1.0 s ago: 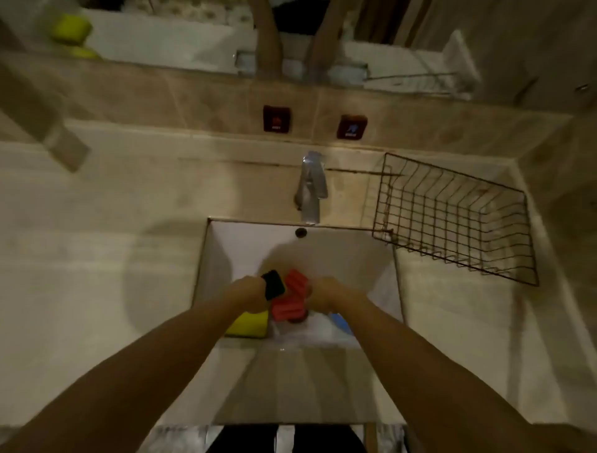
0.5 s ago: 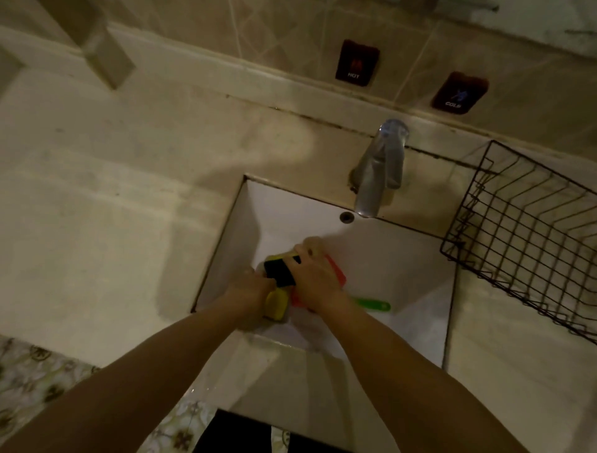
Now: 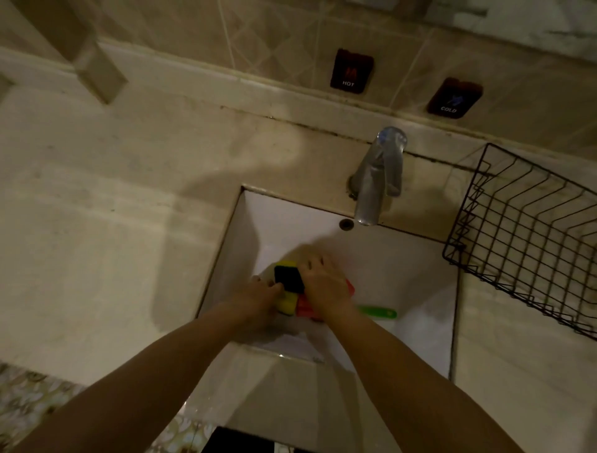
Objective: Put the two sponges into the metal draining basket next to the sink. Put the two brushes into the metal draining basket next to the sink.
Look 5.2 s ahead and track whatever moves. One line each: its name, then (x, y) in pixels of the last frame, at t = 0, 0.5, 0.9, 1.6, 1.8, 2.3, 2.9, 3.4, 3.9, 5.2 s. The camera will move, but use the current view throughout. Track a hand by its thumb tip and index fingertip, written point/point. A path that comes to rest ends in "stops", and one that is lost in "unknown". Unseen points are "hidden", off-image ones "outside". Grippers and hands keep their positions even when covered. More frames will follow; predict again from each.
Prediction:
yellow and green sponge: (290, 277) (295, 263) (362, 273) (590, 281) (586, 267) (558, 235) (547, 224) (554, 229) stops
yellow and green sponge: (286, 303) (287, 288) (323, 275) (551, 233) (544, 215) (514, 210) (514, 207) (501, 204) stops
left hand: (275, 312)/(276, 287) (283, 285)/(281, 264) (320, 306)/(320, 253) (522, 257)/(549, 200) (514, 225)/(535, 190) (482, 221)/(511, 187) (482, 219)/(513, 186) (527, 230)/(531, 211) (397, 287)/(391, 279) (346, 309)/(347, 310)
right hand: (305, 287)/(304, 269) (302, 296)/(308, 254) (381, 289)/(383, 252) (580, 307)/outside (582, 292)/outside (558, 258)/(578, 226) (548, 247)/(562, 213) (556, 243)/(561, 228) (439, 298)/(442, 297) (368, 327)/(368, 331)

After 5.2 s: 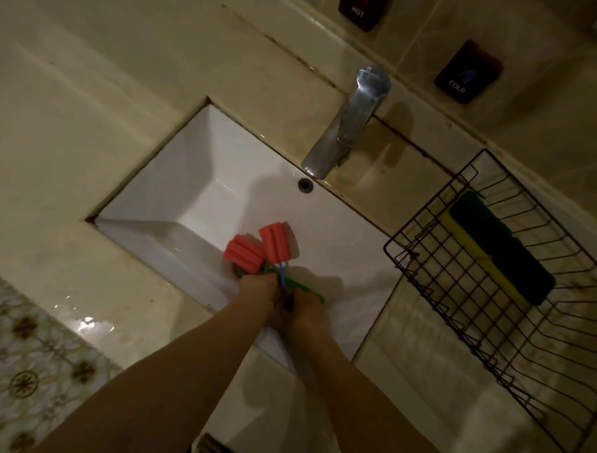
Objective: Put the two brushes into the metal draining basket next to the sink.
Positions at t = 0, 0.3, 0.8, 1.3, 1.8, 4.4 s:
red foam brush with green handle: (268, 268) (264, 264) (247, 257) (246, 273) (366, 319) (424, 276)
red foam brush with blue handle: (282, 268) (286, 262) (290, 253) (312, 263) (441, 302) (459, 263)
left hand: (275, 277)/(275, 277) (277, 272)/(275, 273) (263, 275)/(258, 265) (250, 299)/(251, 292) (381, 364)/(382, 355) (465, 299)/(452, 294)
right hand: (286, 301)/(285, 306) (295, 303)/(295, 297) (310, 290)/(311, 289) (326, 321)/(332, 310) (463, 388)/(481, 366) (515, 285)/(509, 291)

